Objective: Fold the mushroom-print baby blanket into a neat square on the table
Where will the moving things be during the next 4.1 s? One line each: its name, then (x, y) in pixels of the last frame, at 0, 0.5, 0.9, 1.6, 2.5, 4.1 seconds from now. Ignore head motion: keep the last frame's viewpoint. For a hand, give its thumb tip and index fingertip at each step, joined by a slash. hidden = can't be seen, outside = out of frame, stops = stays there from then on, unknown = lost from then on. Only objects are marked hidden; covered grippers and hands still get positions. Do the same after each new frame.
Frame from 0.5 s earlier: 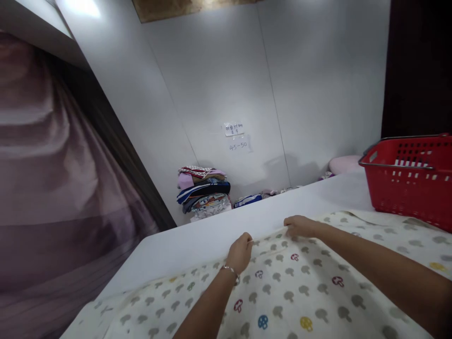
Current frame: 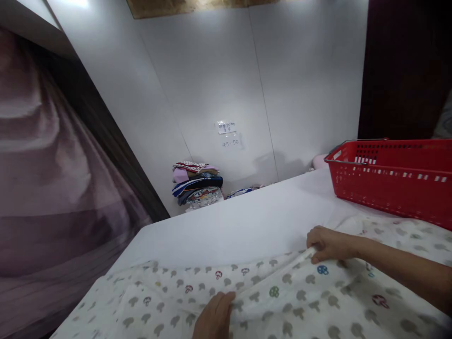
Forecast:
cream mushroom-print baby blanket: (265, 303) (265, 328) (258, 322) (263, 324) (266, 317) (272, 322)
left hand: (225, 312)/(233, 297) outside/(234, 333) outside/(225, 335) unknown
right hand: (315, 263)/(311, 253) (361, 260)/(357, 263) (384, 246)/(383, 248) (411, 252)/(407, 251) (429, 316)/(404, 309) outside/(451, 268)

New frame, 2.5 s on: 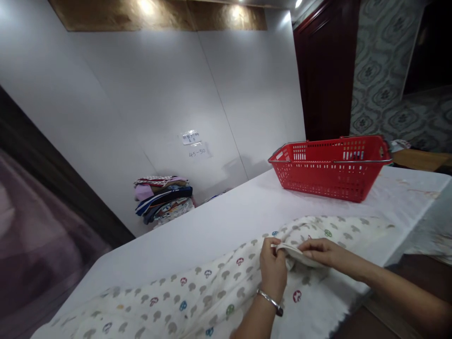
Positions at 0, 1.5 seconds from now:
left hand: (280, 251)/(281, 245) (300, 251)/(302, 244)
right hand: (305, 255)/(300, 257) (319, 223)/(314, 223)

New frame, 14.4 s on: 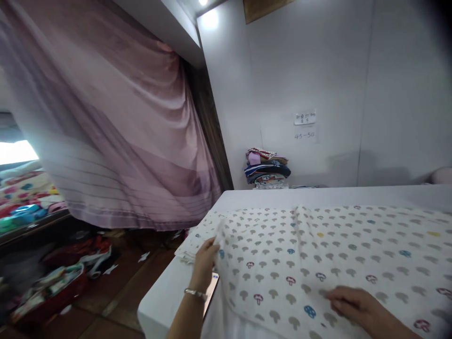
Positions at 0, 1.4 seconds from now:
cream mushroom-print baby blanket: (353, 264) (302, 248)
right hand: (332, 300)/(325, 302) (254, 194)/(256, 197)

